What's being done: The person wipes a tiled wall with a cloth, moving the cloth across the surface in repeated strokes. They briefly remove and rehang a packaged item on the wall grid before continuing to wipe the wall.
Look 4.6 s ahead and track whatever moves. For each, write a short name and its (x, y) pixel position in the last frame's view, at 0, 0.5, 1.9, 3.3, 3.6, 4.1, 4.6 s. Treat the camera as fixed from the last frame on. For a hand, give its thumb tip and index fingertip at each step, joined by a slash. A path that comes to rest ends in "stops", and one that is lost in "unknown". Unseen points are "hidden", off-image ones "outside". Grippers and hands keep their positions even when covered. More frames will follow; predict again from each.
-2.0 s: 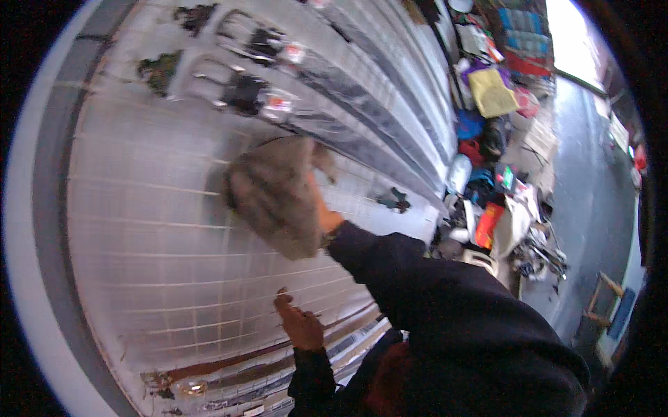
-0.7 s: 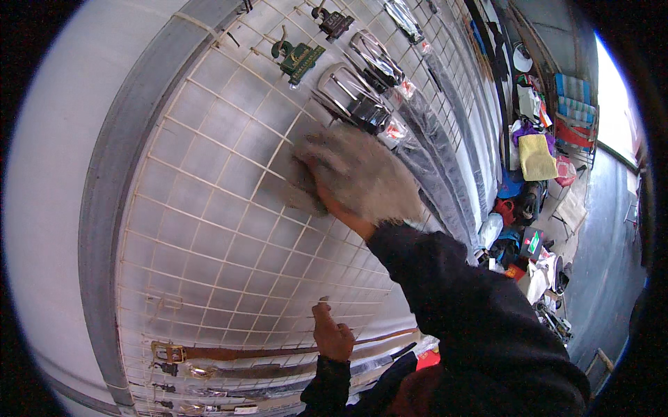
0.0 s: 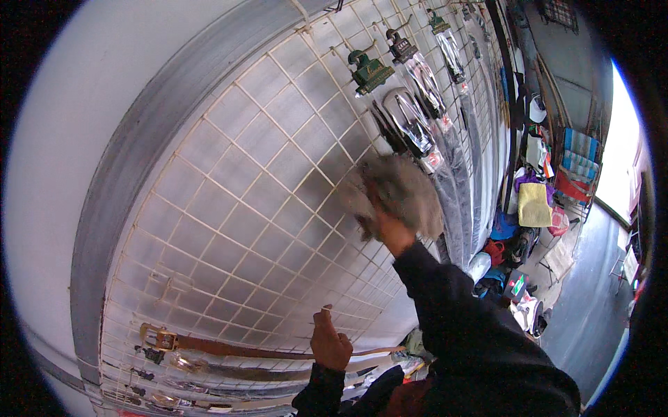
gray-brown cleaning cloth: (399, 194) (403, 198) (370, 104) (360, 220) (398, 285) (380, 268) (399, 235)
left hand: (337, 333)/(329, 307) (337, 332)/(330, 307) (342, 330)/(332, 307) (344, 329)/(331, 305) (338, 331)/(328, 306) (323, 334)/(318, 309) (320, 336)/(317, 309)
right hand: (359, 203)/(360, 174) (370, 198)/(369, 171) (337, 117)/(313, 85) (339, 215)/(334, 195) (384, 279)/(387, 273) (346, 286)/(341, 276) (374, 245)/(380, 234)

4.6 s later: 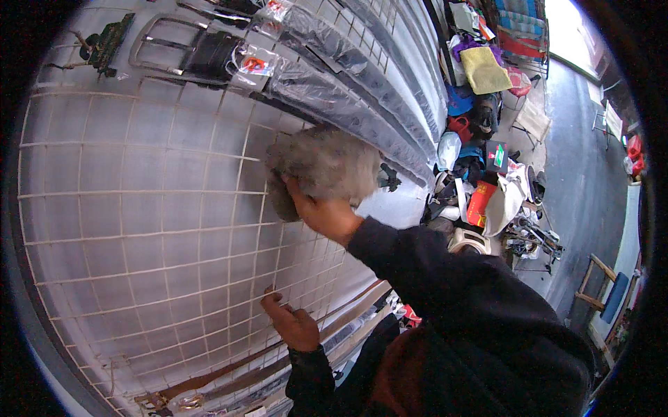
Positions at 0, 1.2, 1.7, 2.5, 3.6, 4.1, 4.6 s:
gray-brown cleaning cloth: (324, 167) (376, 185) (378, 194) (358, 237) (333, 263) (414, 263) (403, 279)
left hand: (294, 315)/(276, 291) (291, 315)/(272, 290) (291, 314)/(278, 292) (293, 315)/(272, 288) (315, 289)/(284, 271) (306, 296)/(278, 276) (275, 319)/(288, 297)
right hand: (299, 193)/(300, 177) (348, 195)/(348, 187) (363, 196)/(363, 196) (334, 251)/(335, 250) (333, 272)/(321, 264) (401, 254)/(398, 248) (395, 268)/(383, 251)

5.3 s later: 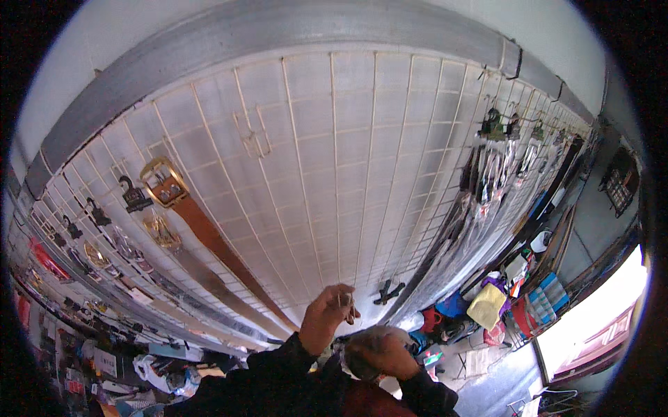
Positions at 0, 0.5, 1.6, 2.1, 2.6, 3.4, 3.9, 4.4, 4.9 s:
gray-brown cleaning cloth: (369, 348) (357, 356) (347, 365) (337, 367) (334, 367) (347, 369) (343, 367) (342, 368) (337, 367)
wire display hook: (345, 304) (358, 336) (380, 258) (349, 111) stops
pair of packaged belts with green hangers: (478, 206) (478, 206) (478, 206) (478, 206) (478, 206) (478, 206) (482, 198) (505, 192) (441, 276)
left hand: (349, 307)/(353, 290) (359, 338)/(360, 325) (346, 347)/(346, 335) (330, 352)/(335, 348) (323, 349)/(332, 346) (329, 361)/(334, 359) (325, 362)/(329, 358) (331, 363)/(333, 358) (330, 365)/(333, 359)
right hand: (356, 349)/(356, 340) (341, 372)/(344, 368) (399, 267)/(397, 267) (365, 114)/(363, 105) (393, 201)/(390, 188) (483, 194)/(508, 179) (464, 193)/(483, 190) (494, 186)/(503, 184) (423, 274)/(441, 260)

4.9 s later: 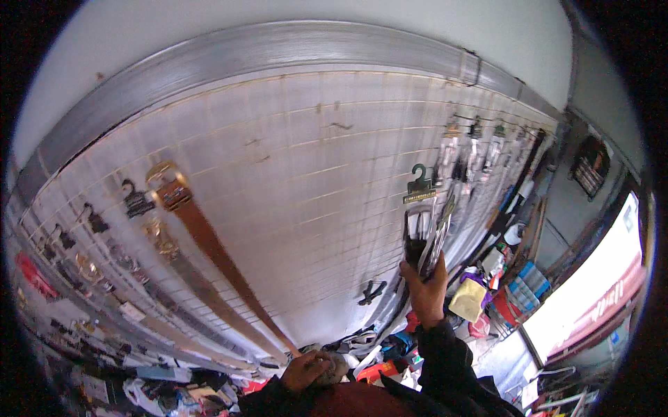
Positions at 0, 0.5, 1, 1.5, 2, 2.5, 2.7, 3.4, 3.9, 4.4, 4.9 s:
gray-brown cleaning cloth: (332, 367) (306, 312) (376, 307) (359, 307) (352, 288) (352, 298) (344, 297) (336, 305) (355, 302) (355, 297) (337, 302)
pair of packaged belts with green hangers: (422, 263) (370, 316) (389, 344) (383, 341) (377, 341) (383, 341) (379, 343) (385, 330) (363, 345) (356, 336) (361, 334)
left hand: (326, 365)/(327, 360) (256, 289)/(272, 281) (378, 322)/(363, 292) (360, 302)/(346, 271) (363, 288)/(350, 253) (360, 294)/(349, 262) (351, 290)/(337, 265) (336, 308)/(325, 278) (363, 293)/(352, 269) (370, 301)/(353, 264) (347, 300)/(336, 260)
right hand: (405, 265)/(419, 251) (357, 325)/(368, 303) (374, 341)/(385, 319) (364, 344)/(379, 323) (367, 354)/(377, 334) (374, 357)/(382, 339) (372, 360)/(379, 342) (371, 341)/(396, 318) (352, 359)/(361, 332) (361, 352)/(365, 328) (358, 350)/(364, 332)

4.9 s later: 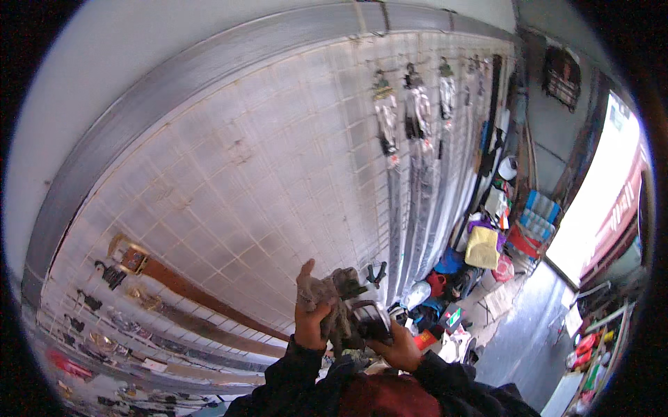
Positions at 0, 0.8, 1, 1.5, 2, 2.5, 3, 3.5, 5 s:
gray-brown cleaning cloth: (326, 304) (313, 351) (313, 356) (317, 356) (312, 355) (308, 364) (321, 375) (322, 374) (329, 364)
pair of packaged belts with green hangers: (372, 323) (310, 253) (290, 261) (274, 257) (251, 269) stops
packaged belt with green hanger: (392, 160) (392, 160) (392, 160) (392, 160) (392, 160) (392, 160) (392, 160) (415, 153) (289, 283)
left hand: (334, 300)/(313, 263) (320, 344)/(311, 331) (316, 347)/(304, 334) (316, 345)/(304, 334) (315, 347)/(304, 335) (307, 357)/(299, 346) (315, 361)/(311, 360) (314, 372)/(310, 366) (328, 360)/(315, 354)
right hand: (368, 342)/(370, 322) (289, 281)/(296, 258) (276, 285)/(281, 258) (279, 267)/(282, 249) (254, 259)/(255, 251) (277, 266)/(280, 244) (394, 178)/(409, 160) (415, 172)/(417, 165) (303, 294)/(302, 283)

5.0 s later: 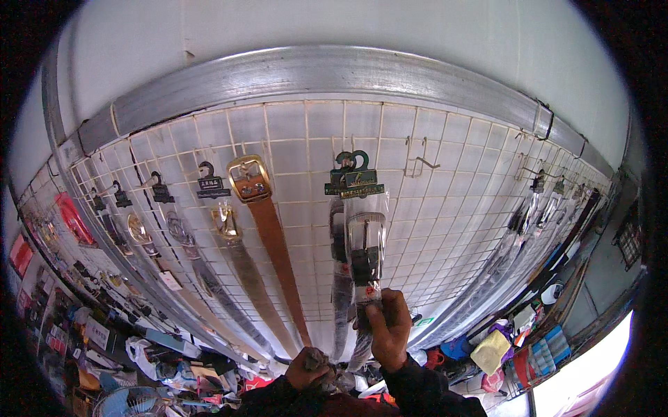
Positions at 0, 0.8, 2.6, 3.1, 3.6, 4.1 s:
gray-brown cleaning cloth: (326, 373) (309, 379) (314, 376) (325, 374) (318, 374) (311, 372)
packaged belt with green hanger: (368, 290) (334, 282) stops
pair of packaged belts with black hangers: (518, 236) (518, 236) (533, 259) (505, 303) (428, 285) (405, 277)
left hand: (327, 369)/(320, 358) (316, 370)/(313, 366) (313, 359)/(311, 352) (334, 374)/(329, 358) (323, 375)/(319, 359) (316, 373)/(312, 360)
right hand: (370, 306)/(374, 296) (471, 276)/(481, 268) (520, 253)/(525, 256) (487, 308)/(488, 310) (406, 283)/(422, 269) (386, 279)/(399, 265)

